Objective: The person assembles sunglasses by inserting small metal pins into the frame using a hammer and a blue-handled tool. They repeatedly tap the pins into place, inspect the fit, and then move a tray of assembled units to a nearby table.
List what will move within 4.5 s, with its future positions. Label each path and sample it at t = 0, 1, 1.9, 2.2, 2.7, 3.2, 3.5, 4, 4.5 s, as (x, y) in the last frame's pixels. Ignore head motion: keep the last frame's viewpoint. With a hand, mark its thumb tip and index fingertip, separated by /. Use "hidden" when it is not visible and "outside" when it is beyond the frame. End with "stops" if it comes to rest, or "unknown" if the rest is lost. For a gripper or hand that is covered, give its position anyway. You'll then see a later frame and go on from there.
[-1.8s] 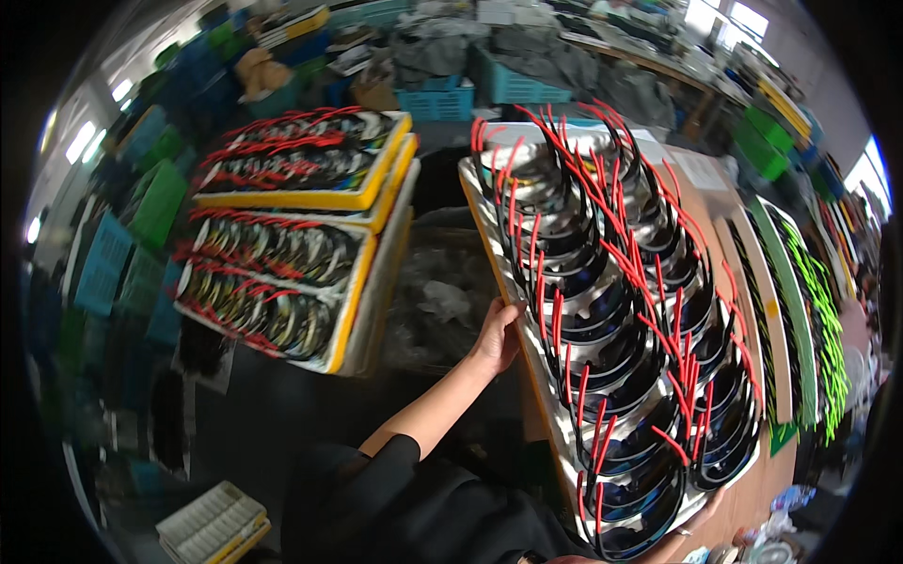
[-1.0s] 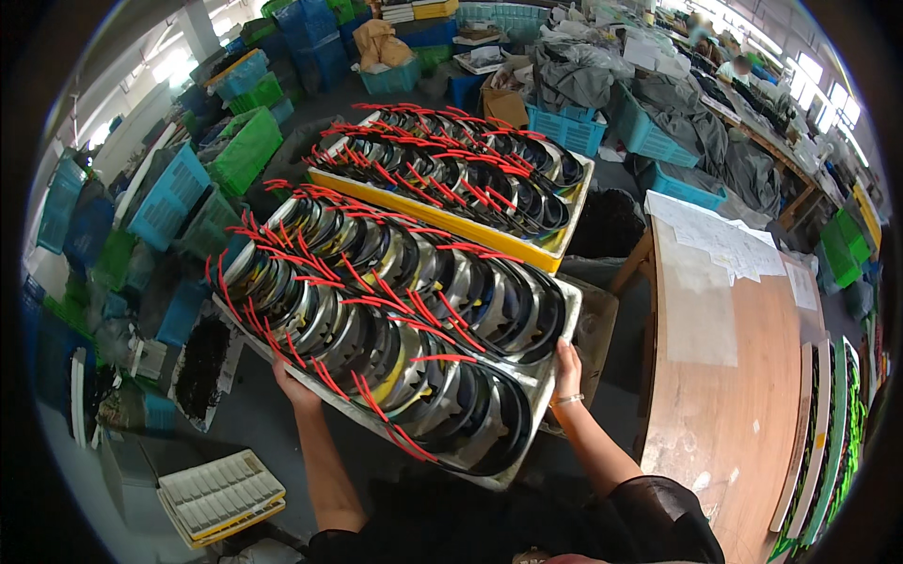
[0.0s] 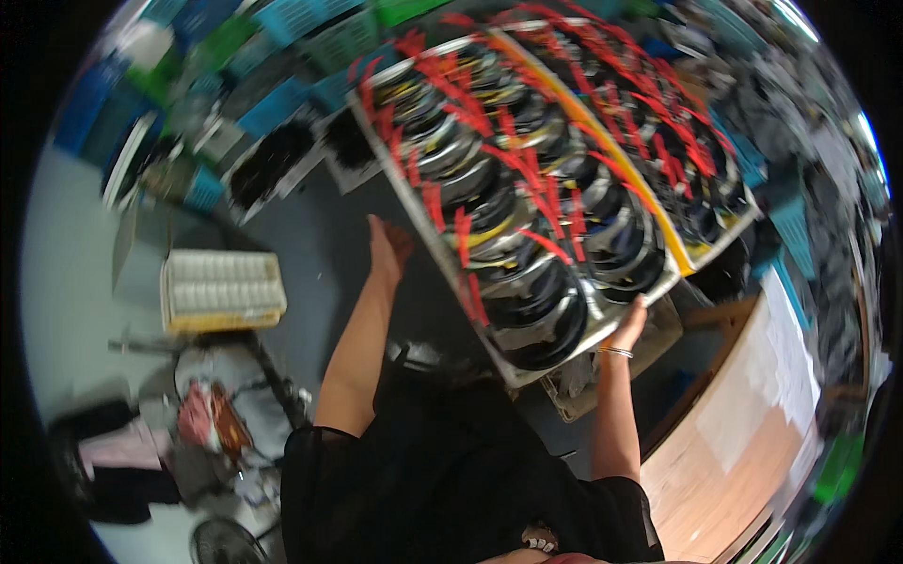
white foam tray of red-tipped sunglasses: (511, 197) (483, 134) stops
left hand: (371, 218)/(392, 222) (369, 196)/(373, 196) (251, 139)/(253, 142) (257, 109)/(259, 114) (355, 50)/(358, 55) (463, 2)/(466, 2) (539, 5)/(544, 7) (618, 27)/(622, 33) (703, 71)/(707, 79)
right hand: (641, 297)/(633, 290) (528, 243)/(561, 229) (299, 102)/(303, 100) (313, 89)/(317, 86) (367, 51)/(375, 52) (484, 3)/(488, 7) (551, 11)/(558, 17) (607, 42)/(609, 50) (716, 92)/(716, 100)

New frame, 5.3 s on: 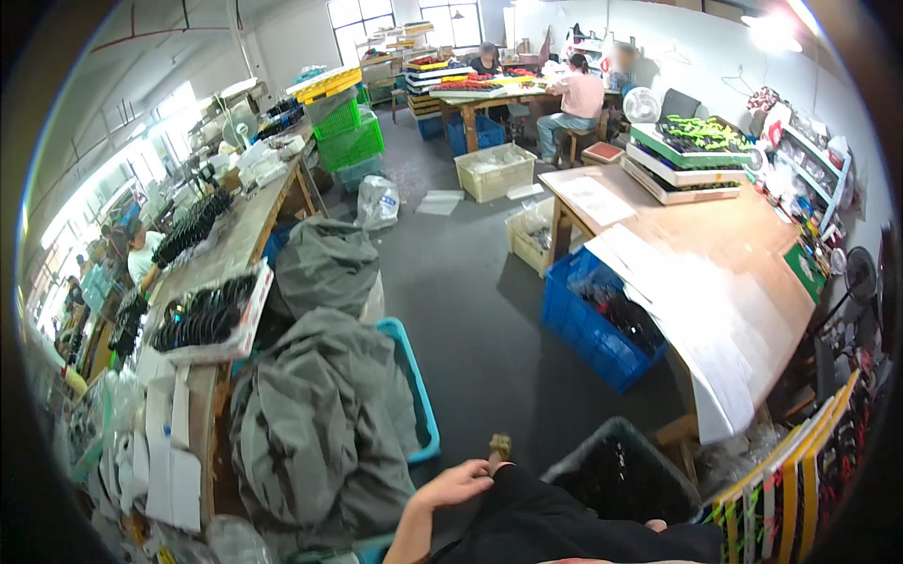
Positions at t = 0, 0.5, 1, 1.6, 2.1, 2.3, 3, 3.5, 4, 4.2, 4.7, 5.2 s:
left hand: (487, 479)/(485, 465) (419, 341)/(414, 349) (432, 184)/(429, 186) (396, 165)/(397, 169) (396, 131)/(396, 134) (422, 123)/(424, 127) (400, 123)/(401, 125) (417, 109)/(418, 111) (421, 102)/(421, 106) (421, 103)/(422, 109) (426, 100)/(429, 104) (426, 96)/(429, 100)
right hand: (633, 516)/(635, 517) (463, 243)/(463, 246) (566, 315)/(567, 324) (510, 179)/(511, 183) (469, 164)/(470, 168) (491, 182)/(492, 185) (457, 131)/(458, 134) (467, 134)/(466, 135) (506, 110)/(506, 117) (504, 109)/(504, 115) (496, 103)/(496, 108) (471, 108)/(470, 113)

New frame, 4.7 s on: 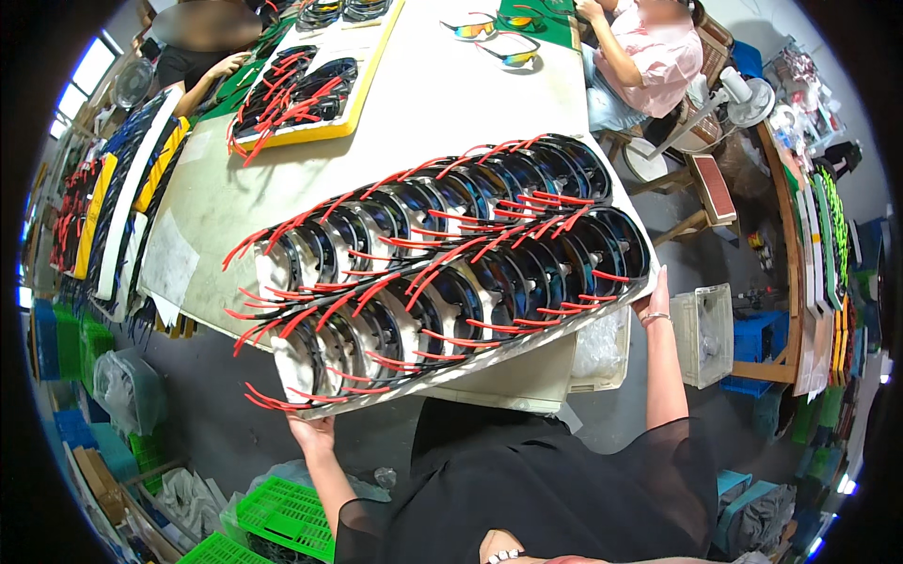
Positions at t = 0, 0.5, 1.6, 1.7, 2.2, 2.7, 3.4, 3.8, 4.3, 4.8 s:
white foam tray of red-tipped sunglasses: (454, 268) (426, 293) (397, 277) (398, 274) (406, 254) stops
left hand: (284, 400)/(302, 388) (237, 365)/(255, 356) (260, 387)/(273, 363) (265, 389)/(277, 365) (245, 392)/(234, 391) (383, 298)/(350, 241) (610, 456)/(618, 416) (675, 507)/(691, 477) (705, 506)/(718, 481) (583, 561)/(562, 548)
right hand: (664, 266)/(640, 261) (626, 351)/(604, 348) (639, 297)/(614, 292) (639, 290)/(615, 286) (627, 282)/(623, 286) (590, 387)/(586, 387) (573, 511)/(568, 509) (590, 528)/(586, 526) (638, 531)/(636, 530) (663, 440)/(660, 437)

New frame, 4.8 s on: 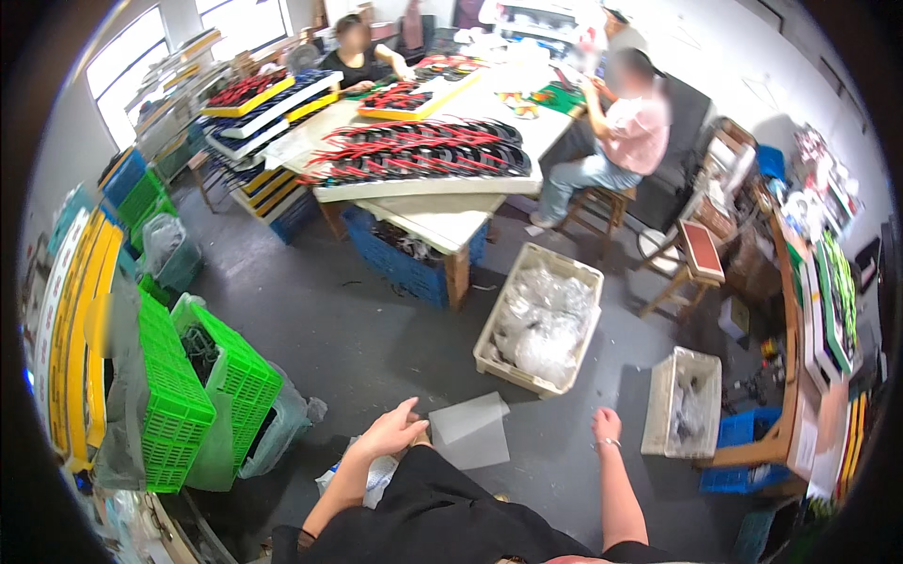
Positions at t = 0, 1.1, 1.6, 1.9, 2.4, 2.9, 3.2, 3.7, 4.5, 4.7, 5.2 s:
bunch of black sunglasses with red tips: (406, 99) (406, 99) (406, 99) (406, 99) (424, 105) (427, 111) (428, 112) (437, 110) (427, 82) (414, 76) (370, 109)
left hand: (428, 426)/(416, 402) (271, 230)/(266, 231) (302, 147)/(302, 144) (335, 146)/(334, 140) (339, 151)/(336, 143) (340, 151)/(337, 142) (341, 151)/(338, 142) (345, 148)/(342, 142) (342, 148)/(339, 141) (342, 149)/(338, 141) (336, 144)/(336, 140)
right hand: (593, 414)/(591, 412) (352, 152)/(355, 157) (414, 111)/(421, 122) (419, 91)/(444, 93) (436, 107)/(450, 109) (438, 117)/(451, 118) (435, 119)/(450, 119) (442, 123)/(451, 116) (440, 92)/(455, 85) (426, 87)/(442, 80) (355, 127)/(375, 116)

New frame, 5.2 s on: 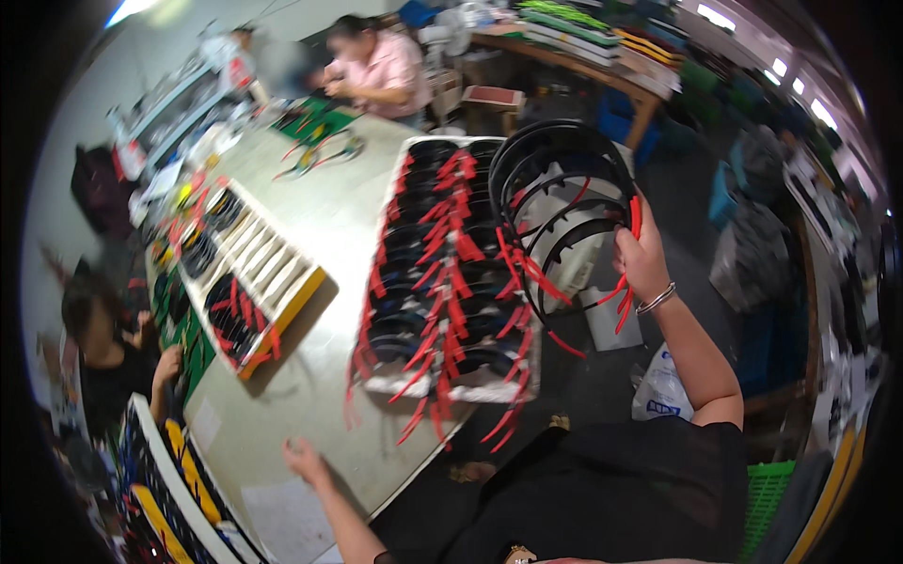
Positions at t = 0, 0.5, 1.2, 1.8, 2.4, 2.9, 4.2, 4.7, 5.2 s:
bunch of black sunglasses with red tips: (564, 211) (729, 277) (744, 203) (739, 144) (739, 117) (740, 109) (723, 80) (705, 65) (673, 41)
left hand: (302, 438)/(289, 439) (499, 315)/(480, 302) (672, 168)/(669, 164) (701, 149)/(697, 149) (714, 114)/(712, 115) (709, 107)/(706, 109) (703, 90)/(701, 92) (700, 76)/(697, 77) (676, 61)/(674, 63)
right hand: (622, 231)/(626, 187) (755, 294)/(761, 269) (766, 215)/(773, 202) (755, 153)/(756, 144) (749, 123)/(752, 119) (749, 111)/(751, 108) (730, 82)/(729, 78) (710, 67)/(709, 63) (675, 42)/(673, 38)

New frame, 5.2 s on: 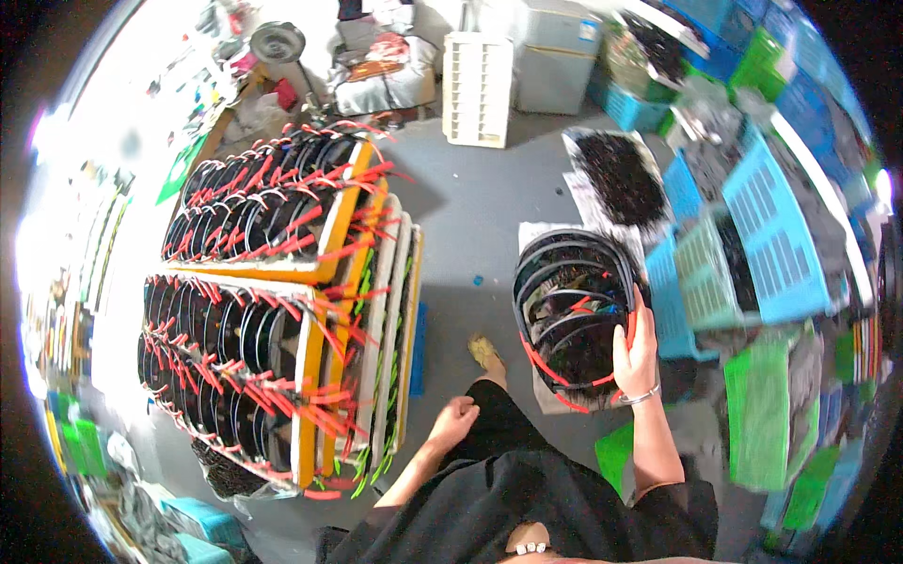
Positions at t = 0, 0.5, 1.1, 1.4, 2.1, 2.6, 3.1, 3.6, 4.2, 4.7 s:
bunch of black sunglasses with red tips: (576, 310) (471, 104) (362, 64) (317, 78) (206, 166) (175, 188) (160, 220) stops
left hand: (480, 406)/(472, 398) (467, 266)/(457, 269) (431, 151)/(422, 164) (377, 134)/(370, 146) (294, 166)/(296, 180) (252, 181)/(252, 195) (208, 204)/(209, 215) (246, 233)/(252, 238) (287, 200)/(292, 205) (268, 211)/(272, 217)
right hand: (625, 326)/(640, 285) (506, 90)/(498, 63) (383, 44)/(367, 34) (331, 54)/(317, 50) (208, 142)/(195, 148) (172, 169)/(165, 177) (153, 205)/(148, 214) (149, 214)/(147, 223) stops

